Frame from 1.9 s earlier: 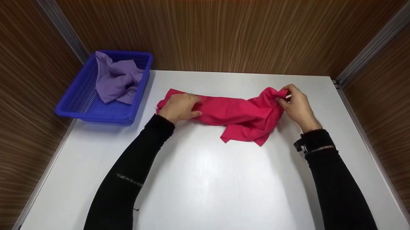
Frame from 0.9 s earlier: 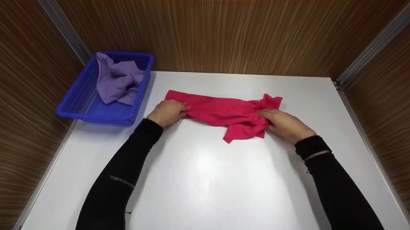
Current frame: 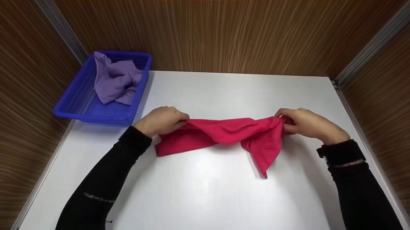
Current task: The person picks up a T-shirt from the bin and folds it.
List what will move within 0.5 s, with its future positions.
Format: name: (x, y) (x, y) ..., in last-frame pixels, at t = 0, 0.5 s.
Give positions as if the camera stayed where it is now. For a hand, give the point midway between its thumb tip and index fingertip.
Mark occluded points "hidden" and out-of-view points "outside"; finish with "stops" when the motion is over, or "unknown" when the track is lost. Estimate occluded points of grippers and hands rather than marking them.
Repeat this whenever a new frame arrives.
red T-shirt: (227, 131) (230, 115)
left hand: (189, 123) (184, 96)
right hand: (281, 124) (298, 105)

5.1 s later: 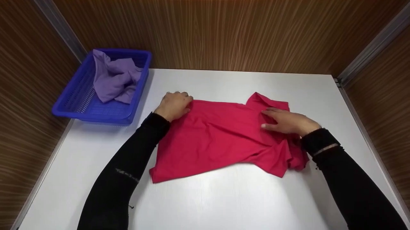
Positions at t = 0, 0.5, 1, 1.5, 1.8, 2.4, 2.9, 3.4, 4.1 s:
red T-shirt: (229, 134) (229, 133) (230, 131) (231, 120) (230, 109) (231, 108) (231, 107) (234, 106) (237, 106)
left hand: (194, 104) (206, 113) (204, 123) (205, 121) (206, 113) (197, 136) (189, 129) (188, 117) (186, 126)
right hand: (265, 118) (269, 105) (267, 120) (264, 122) (263, 108) (261, 138) (269, 129) (288, 106) (297, 95)

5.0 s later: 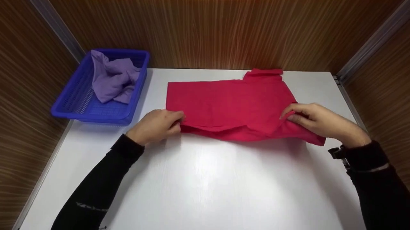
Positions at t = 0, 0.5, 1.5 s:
red T-shirt: (237, 109) (236, 124) (235, 129)
left hand: (181, 124) (178, 150) (195, 139)
right hand: (289, 120) (288, 158) (271, 137)

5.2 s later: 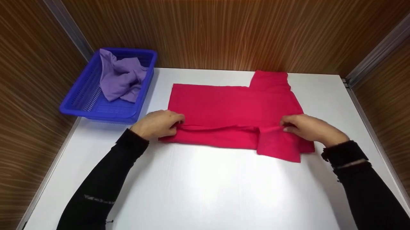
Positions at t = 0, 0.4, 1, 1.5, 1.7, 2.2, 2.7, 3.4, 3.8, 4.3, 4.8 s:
red T-shirt: (238, 117) (237, 117) (237, 117) (237, 118) (236, 118) (236, 118) (235, 118) (237, 141) stops
left hand: (180, 126) (178, 118) (178, 119) (177, 118) (177, 118) (187, 111) (205, 113) (203, 136) (201, 132) (196, 110) (193, 108)
right hand: (286, 130) (278, 142) (282, 147) (290, 107) (284, 97) (269, 102) (263, 109) (265, 130) (268, 123) (274, 96) (276, 95)

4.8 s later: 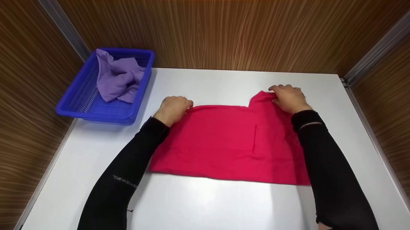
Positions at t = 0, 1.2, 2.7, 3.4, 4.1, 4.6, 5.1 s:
red T-shirt: (236, 143) (237, 129) (236, 135) (235, 131) (239, 129) (235, 129) (234, 129)
left hand: (191, 108) (190, 98) (199, 121) (210, 141) (222, 142) (231, 149) (222, 140)
right hand: (275, 94) (292, 86) (278, 126) (261, 122) (245, 127) (242, 127) (240, 129)

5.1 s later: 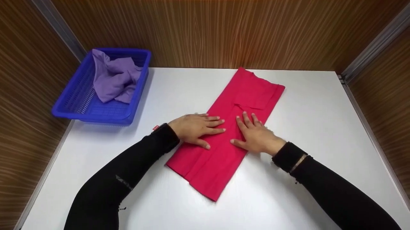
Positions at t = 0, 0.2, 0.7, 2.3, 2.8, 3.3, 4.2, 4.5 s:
red T-shirt: (232, 128) (230, 129) (228, 130) (227, 128) (227, 128) (227, 125) (226, 107) (226, 106)
left hand: (221, 139) (222, 141) (225, 144) (205, 158) (203, 165) (207, 150) (205, 105) (205, 97)
right hand: (238, 128) (237, 128) (236, 127) (256, 156) unknown

